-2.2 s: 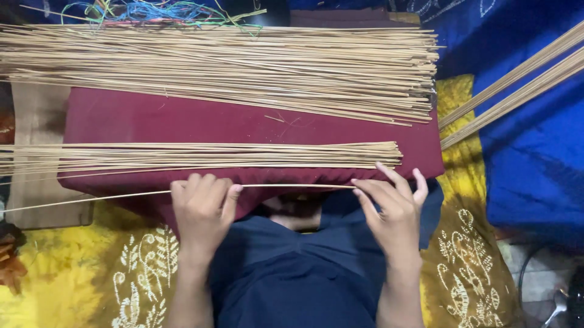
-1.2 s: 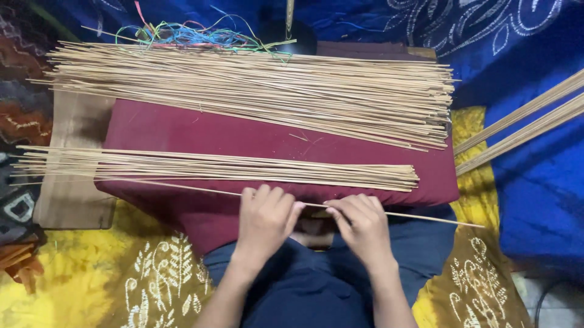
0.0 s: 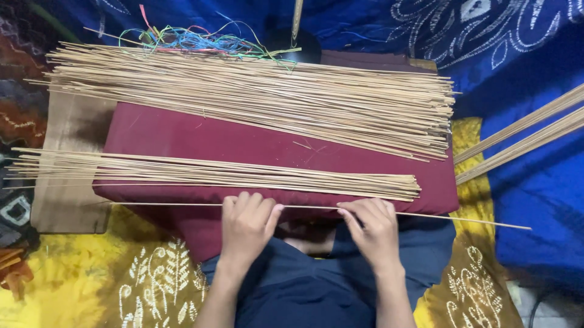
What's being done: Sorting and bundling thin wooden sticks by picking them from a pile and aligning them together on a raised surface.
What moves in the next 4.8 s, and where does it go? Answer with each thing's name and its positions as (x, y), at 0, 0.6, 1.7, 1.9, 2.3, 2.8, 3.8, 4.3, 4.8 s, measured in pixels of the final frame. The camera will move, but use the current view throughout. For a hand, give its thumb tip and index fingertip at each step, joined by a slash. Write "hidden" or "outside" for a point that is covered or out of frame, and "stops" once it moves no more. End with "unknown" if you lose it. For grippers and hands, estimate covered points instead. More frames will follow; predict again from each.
single thin wooden stick: (319, 208) (234, 199) (157, 193) (158, 186) (186, 189) (251, 191) (321, 197) (239, 197) (230, 203)
left hand: (278, 202)/(273, 206) (288, 197)/(284, 198) (302, 201)/(294, 196) (313, 204)/(307, 200) (290, 193)/(282, 190) (262, 190)/(250, 189) (245, 196)/(234, 196) (261, 195)/(256, 193) (294, 207)/(289, 203)
right hand: (341, 212)/(341, 206) (351, 213)/(351, 203) (357, 208)/(355, 207) (354, 211)/(353, 204) (375, 197)/(376, 198) (380, 200)/(380, 203) (366, 201)/(365, 202) (363, 204)/(361, 202) (338, 211)/(340, 210)

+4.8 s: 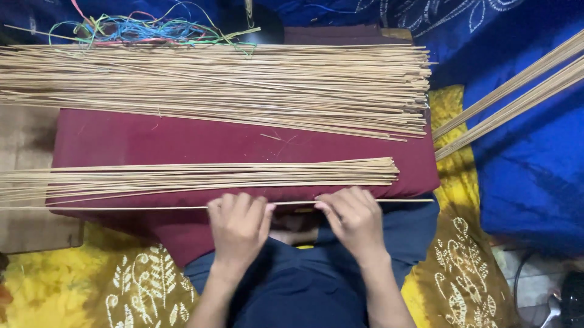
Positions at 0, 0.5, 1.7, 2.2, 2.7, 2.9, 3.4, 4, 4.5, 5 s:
single thin wooden stick: (201, 208) (299, 209) hidden hidden hidden hidden hidden hidden hidden hidden
small bundle of thin wooden sticks: (182, 178) (182, 178) (187, 180) (188, 181) (188, 179) (189, 179) (191, 178) (192, 180) (194, 175) (198, 184)
left hand: (271, 203)/(266, 200) (276, 206)/(268, 204) (248, 176)/(244, 171) (261, 186)/(250, 168) (263, 183)/(251, 166) (264, 182)/(250, 166) (262, 181)/(249, 165) (244, 168)/(233, 179) (257, 165)/(248, 176) (257, 176)/(247, 178)
right hand: (317, 202)/(319, 200) (319, 209)/(316, 203) (372, 168)/(369, 164) (371, 193)/(375, 167) (373, 193)/(380, 178) (371, 193)/(378, 180) (378, 194)/(375, 175) (442, 156)/(411, 130) (422, 156)/(386, 135) (437, 148)/(431, 144)

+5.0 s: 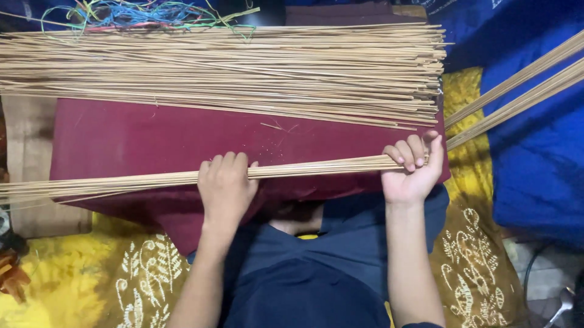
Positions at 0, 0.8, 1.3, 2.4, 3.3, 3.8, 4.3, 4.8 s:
left hand: (254, 167)/(242, 169) (251, 158)/(238, 175) (237, 166)/(226, 177) (243, 158)/(230, 177) (246, 160)/(232, 179) (246, 160)/(232, 178) (245, 161)/(229, 178) (255, 184)/(234, 169)
right hand: (446, 137)/(439, 133) (453, 161)/(420, 133) (456, 150)/(444, 151) (398, 141)/(383, 134) (390, 161)/(386, 166) (391, 150)/(389, 160) (369, 180)/(370, 170) (359, 172)/(371, 162)

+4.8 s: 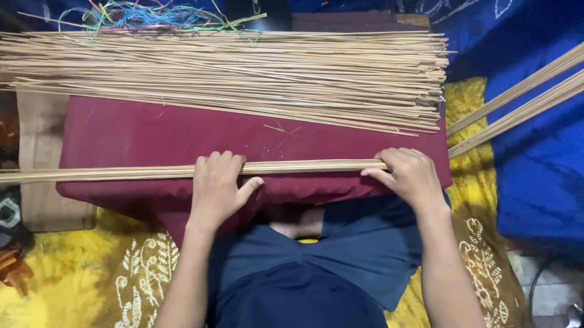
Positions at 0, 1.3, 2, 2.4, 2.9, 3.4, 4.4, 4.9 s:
small bundle of thin wooden sticks: (199, 170) (203, 159) (204, 156) (203, 154) (202, 155) (196, 162) (196, 167) (199, 160)
left hand: (263, 179)/(243, 162) (287, 173)/(275, 170) (292, 169)/(291, 170) (285, 171)/(285, 175) (264, 160)/(256, 130) (262, 167)/(248, 156) (267, 171)/(249, 162) (263, 163)/(245, 156)
right hand: (367, 172)/(380, 162) (366, 168)/(371, 153) (365, 167)/(370, 153) (365, 166)/(371, 153) (367, 168)/(373, 155) (367, 169)/(372, 152) (371, 169)/(379, 156) (458, 141)/(421, 111)

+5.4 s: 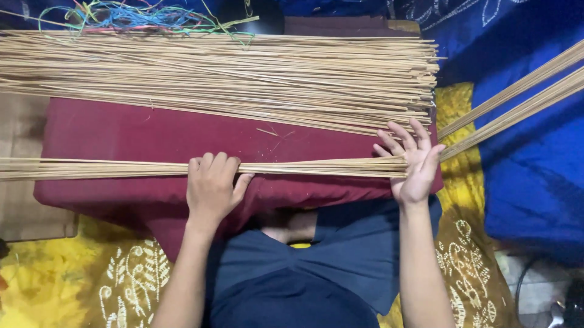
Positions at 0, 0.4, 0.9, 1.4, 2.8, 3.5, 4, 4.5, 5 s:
small bundle of thin wooden sticks: (184, 169) (180, 167) (179, 167) (172, 164) (171, 168) (178, 167) (183, 170) stops
right hand: (448, 147)/(413, 118) (405, 146)/(365, 140) (361, 177)/(354, 165) (362, 171)/(359, 161) (366, 181)/(363, 151) (331, 184)/(331, 159) (347, 178)/(343, 160) (351, 181)/(349, 166) (357, 180)/(351, 164)

